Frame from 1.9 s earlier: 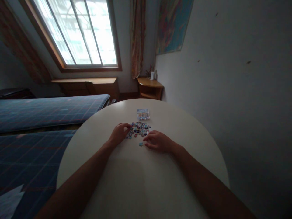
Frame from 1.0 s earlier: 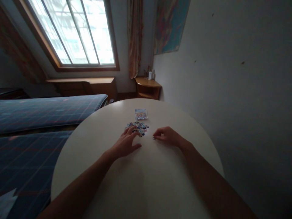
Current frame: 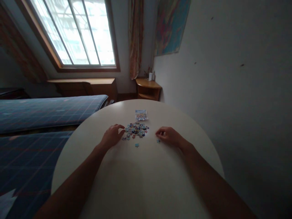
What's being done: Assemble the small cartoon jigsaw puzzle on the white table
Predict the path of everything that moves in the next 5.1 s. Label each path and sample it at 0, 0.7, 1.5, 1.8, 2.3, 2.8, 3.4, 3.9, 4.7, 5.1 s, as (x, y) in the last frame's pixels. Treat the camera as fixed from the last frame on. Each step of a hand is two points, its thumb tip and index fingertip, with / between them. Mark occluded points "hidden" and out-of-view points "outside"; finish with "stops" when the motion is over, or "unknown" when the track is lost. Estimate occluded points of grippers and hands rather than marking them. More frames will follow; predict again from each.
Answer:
dark multicolored puzzle piece: hidden (147, 126) (139, 164) (141, 167) stops
left hand: (124, 130)/(124, 129) (130, 136)/(129, 131) (123, 133)/(123, 130) (122, 133)/(122, 131) (119, 135)/(119, 136) (124, 132)/(125, 130) (126, 131)/(127, 131) (128, 129)/(128, 125) (122, 128)/(123, 122) (117, 127)/(119, 121)
right hand: (157, 136)/(156, 136) (148, 128)/(146, 126) (140, 166)/(139, 166) (143, 168)/(142, 168) (159, 144)/(157, 143) (156, 143)/(155, 142) (155, 142)/(154, 142) (155, 140)/(153, 140) stops

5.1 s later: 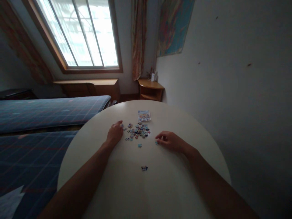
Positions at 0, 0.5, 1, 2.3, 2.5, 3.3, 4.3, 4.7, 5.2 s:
left hand: (120, 127)/(122, 122) (122, 127)/(123, 122) (121, 127)/(121, 126) (139, 142)/(138, 141) (137, 146)/(137, 146) (137, 146)/(139, 147) (123, 130)/(123, 129) (130, 130)/(131, 130) (134, 127)/(134, 126)
right hand: (158, 141)/(156, 140) (157, 140)/(156, 140) (158, 141)/(156, 140) (146, 146)/(145, 144) (144, 146)/(144, 144) (144, 146)/(143, 146) (158, 145)/(155, 143) stops

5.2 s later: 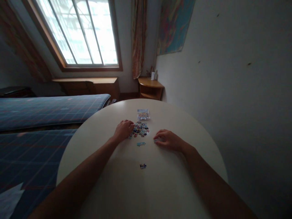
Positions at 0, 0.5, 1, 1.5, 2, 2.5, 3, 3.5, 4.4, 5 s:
light blue edge puzzle piece: hidden (137, 123) (147, 136) (148, 142) (146, 144) stops
left hand: (133, 125)/(133, 125) (137, 124)/(136, 124) (148, 138)/(146, 139) (143, 139)/(143, 138) (140, 143)/(142, 142) (141, 143)/(142, 145) (138, 137)/(142, 133) (136, 135)/(139, 131) (136, 135)/(137, 130) (132, 133)/(135, 130)
right hand: (156, 143)/(154, 141) (155, 142)/(154, 141) (149, 142)/(147, 139) (149, 145)/(148, 141) (147, 147)/(146, 142) (146, 146)/(145, 144) (154, 139)/(151, 136) (149, 131)/(149, 130) (147, 126)/(148, 125) (149, 125)/(148, 124)

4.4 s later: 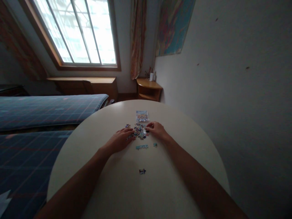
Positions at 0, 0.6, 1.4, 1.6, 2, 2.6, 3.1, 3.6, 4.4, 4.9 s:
left hand: (135, 138)/(136, 132) (131, 135)/(133, 132) (131, 135)/(133, 133) (128, 133)/(130, 132) (126, 133)/(127, 131) (123, 135)/(124, 135) (124, 135)/(123, 134) (131, 138)/(132, 138) (142, 145)/(143, 142) (145, 148)/(146, 145)
right hand: (146, 128)/(147, 127) (148, 127)/(147, 126) (144, 134)/(143, 132) (144, 134)/(143, 132) (148, 130)/(147, 130) (146, 134)/(145, 134) (146, 133)/(145, 133) (152, 134)/(149, 131) (149, 133)/(148, 131) (150, 133)/(150, 132)

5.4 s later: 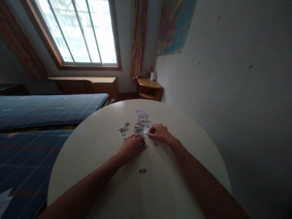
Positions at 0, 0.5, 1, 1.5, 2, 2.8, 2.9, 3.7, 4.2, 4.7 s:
light blue edge puzzle piece: (148, 134) (149, 140) (147, 145) (148, 146) stops
left hand: (144, 147)/(144, 146) (143, 147)/(145, 144) (144, 147)/(146, 145) (144, 147)/(146, 146) (144, 146)/(147, 146) (145, 147)/(148, 148) (145, 147)/(147, 148) (145, 148)/(152, 147) stops
right hand: (148, 134)/(149, 133) (150, 141)/(150, 139) (151, 144)/(148, 145) (151, 145)/(148, 145) (150, 145)/(148, 145) (155, 148)/(153, 146) (156, 148)/(154, 145) (155, 149)/(155, 144) (154, 149)/(153, 145) (154, 147)/(153, 147)

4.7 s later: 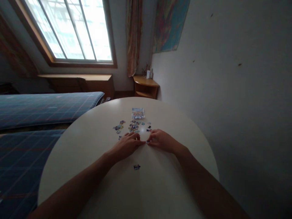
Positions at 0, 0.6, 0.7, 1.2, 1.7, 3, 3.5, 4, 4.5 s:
left hand: (141, 144)/(147, 144) (129, 144)/(131, 140) (129, 145)/(130, 141) (131, 144)/(131, 145) (122, 142)/(121, 140) (116, 128)/(119, 126) (108, 127)/(111, 124) (116, 128)/(118, 129) (119, 130)/(119, 130)
right hand: (149, 144)/(147, 143) (153, 140)/(151, 140) (152, 141)/(150, 140) (151, 142)/(149, 141) (152, 135)/(148, 131) (149, 138)/(145, 133) stops

